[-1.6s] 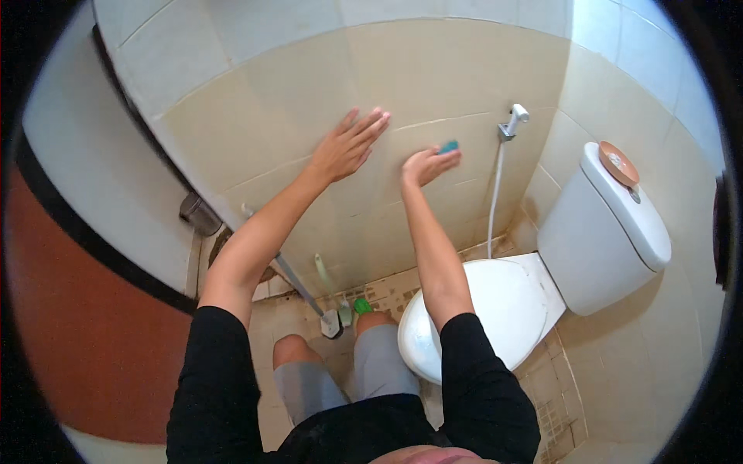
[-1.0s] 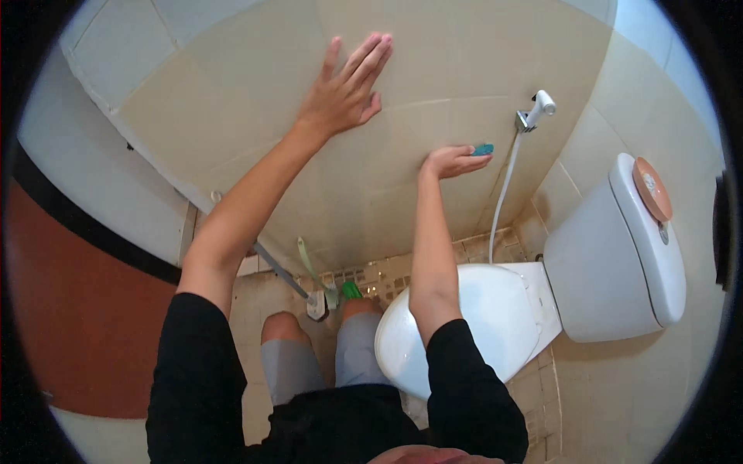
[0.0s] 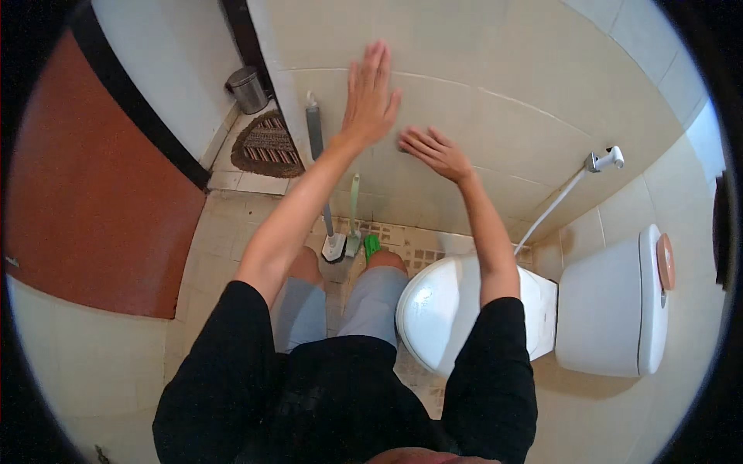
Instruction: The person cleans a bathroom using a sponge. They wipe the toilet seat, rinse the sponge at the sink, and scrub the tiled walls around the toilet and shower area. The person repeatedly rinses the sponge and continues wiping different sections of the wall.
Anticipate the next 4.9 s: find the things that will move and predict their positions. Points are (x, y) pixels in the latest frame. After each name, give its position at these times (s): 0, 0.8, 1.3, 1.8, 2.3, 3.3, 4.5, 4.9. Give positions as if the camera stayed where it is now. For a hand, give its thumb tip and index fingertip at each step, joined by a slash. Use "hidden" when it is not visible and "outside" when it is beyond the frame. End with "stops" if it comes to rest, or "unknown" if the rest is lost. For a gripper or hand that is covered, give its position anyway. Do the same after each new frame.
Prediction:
green and yellow sponge: (409, 144) (409, 149) (558, 138) outside (650, 117) (468, 44) outside outside
left hand: (396, 88)/(389, 49) (386, 187)/(365, 156) (452, 161)/(441, 112) (470, 41)/(497, 0) (472, 33)/outside (445, 32)/outside (338, 40)/(319, 2) (313, 56)/(300, 18)
right hand: (424, 146)/(404, 132) (424, 159)/(406, 143) (553, 127)/(571, 139) (541, 12)/outside (648, 115)/(654, 129) (473, 56)/(484, 25) outside outside

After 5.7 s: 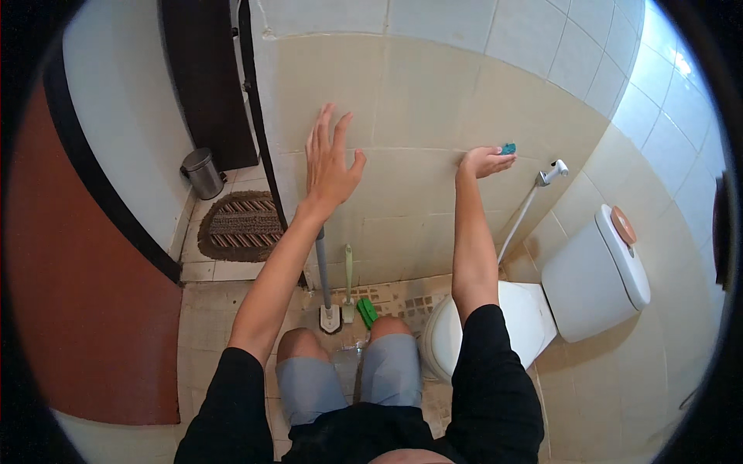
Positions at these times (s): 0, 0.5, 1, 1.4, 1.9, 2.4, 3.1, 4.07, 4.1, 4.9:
green and yellow sponge: (506, 150) (421, 157) (347, 152) (325, 146) (363, 138) (527, 144) (514, 54) (452, 158) (465, 161) hidden
left hand: (356, 150)/(350, 115) (353, 167)/(342, 131) (339, 169)/(328, 140) (307, 165)/(296, 141) (354, 167)/(343, 138) (393, 165)/(390, 131) (427, 120)/(445, 85) (452, 131)/(447, 129) (458, 150)/(452, 147) unknown
right hand: (502, 147)/(517, 156) (430, 154)/(425, 137) (364, 147)/(346, 130) (350, 146)/(329, 129) (379, 146)/(375, 126) (522, 135)/(533, 142) (504, 68)/(523, 61) (464, 147)/(453, 144) (468, 159)/(457, 156) unknown

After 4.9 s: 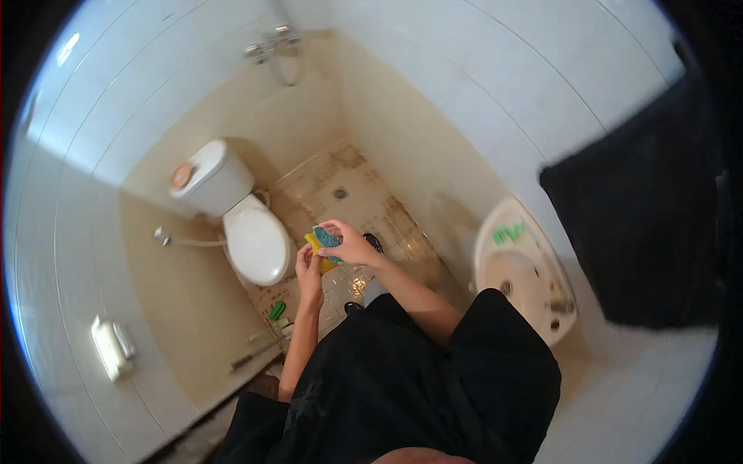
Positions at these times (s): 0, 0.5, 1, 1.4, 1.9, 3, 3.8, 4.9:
green and yellow sponge: (324, 244) (495, 276) (520, 296) (516, 292) (511, 298) (516, 295) stops
left hand: (316, 252)/(314, 243) (483, 270)/(488, 264) (518, 281)/(520, 286) (517, 276)/(519, 284) (517, 282)/(517, 291) (517, 284)/(517, 289) (515, 287)/(512, 288) (518, 280)/(519, 293)
right hand: (321, 251)/(322, 226) (491, 278)/(504, 265) (521, 299)/(526, 291) (517, 296)/(525, 287) (556, 306)/(572, 299) (515, 303)/(520, 297) (517, 297)/(517, 296) (520, 293)/(517, 292)

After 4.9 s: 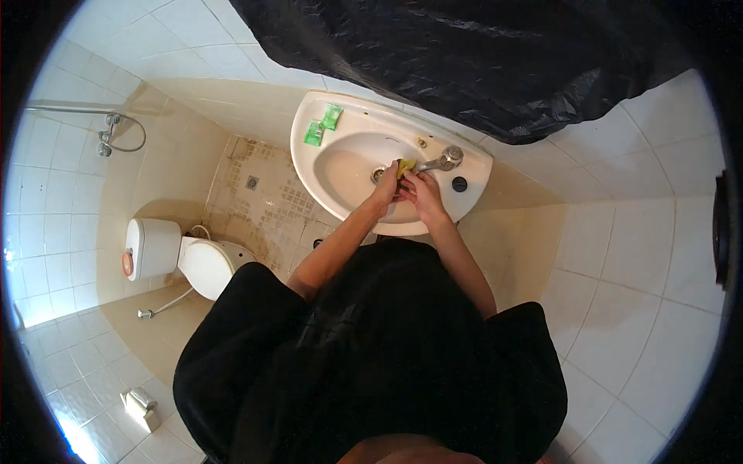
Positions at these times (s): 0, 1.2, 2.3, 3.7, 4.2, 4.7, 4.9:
green and yellow sponge: (405, 171) (397, 166) (388, 165) (391, 167) (389, 174) (403, 176) (408, 176)
left hand: (395, 161)/(411, 172) (372, 150)/(397, 155) (393, 169)/(387, 160) (395, 168)/(394, 166) (368, 153)/(389, 164) (397, 161)/(408, 166) (399, 160)/(409, 163)

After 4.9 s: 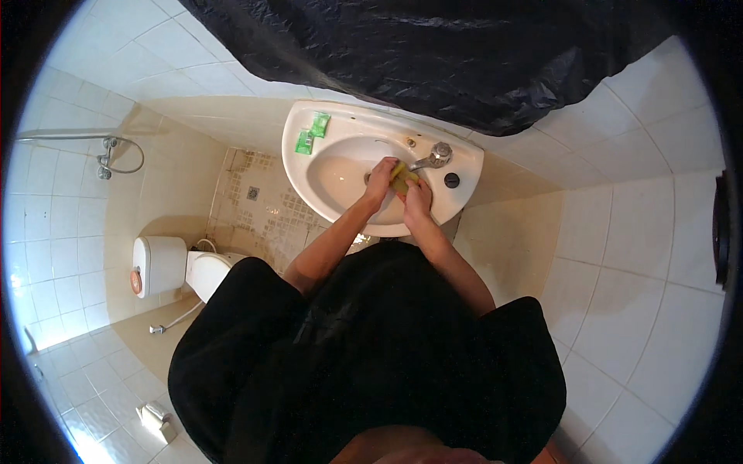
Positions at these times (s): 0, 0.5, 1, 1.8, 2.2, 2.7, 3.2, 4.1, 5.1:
green and yellow sponge: (402, 176) (407, 177) (394, 171) (399, 171) (403, 183) (393, 183) (353, 172) (340, 176) (339, 175)
round black drain plug: (452, 180) (452, 180) (452, 180) (452, 180) (452, 179) (453, 179) (454, 179) (392, 194) (376, 180)
left hand: (391, 161)/(402, 164) (394, 160)/(400, 161) (365, 158)/(377, 157) (386, 157)/(401, 165) (389, 156)/(412, 170) (380, 157)/(397, 167) (329, 152)/(350, 154) (316, 160)/(336, 157) (320, 158)/(336, 157)
right hand: (409, 176)/(408, 174) (412, 178)/(406, 172) (411, 179)/(406, 171) (411, 177)/(411, 170) (428, 180)/(433, 164) (429, 155)/(450, 148) (445, 174)/(455, 168) (391, 195)/(393, 188) (384, 181)/(384, 179)

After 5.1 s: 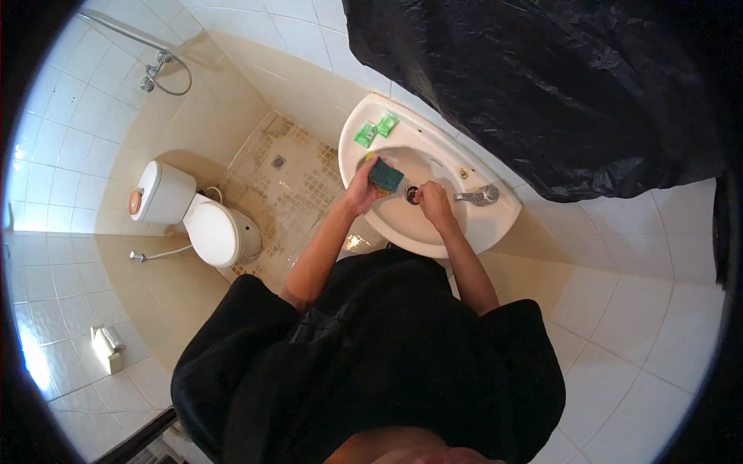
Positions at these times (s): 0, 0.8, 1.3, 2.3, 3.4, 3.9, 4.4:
green and yellow sponge: (384, 176) (394, 186) (396, 183) (411, 173) outside hidden outside
round black drain plug: (413, 195) (411, 196) (411, 193) hidden hidden (307, 162) (307, 162)
left hand: (373, 154)/(387, 159) (400, 172)/(400, 173) (400, 168)/(400, 169) (369, 169)/(366, 153) (245, 115)/(249, 111) (225, 110)/(230, 108) (237, 77)/(244, 74)
right hand: (419, 198)/(419, 196) (415, 192)/(417, 194) (418, 191)/(418, 190) (414, 157)/(408, 158) outside unknown

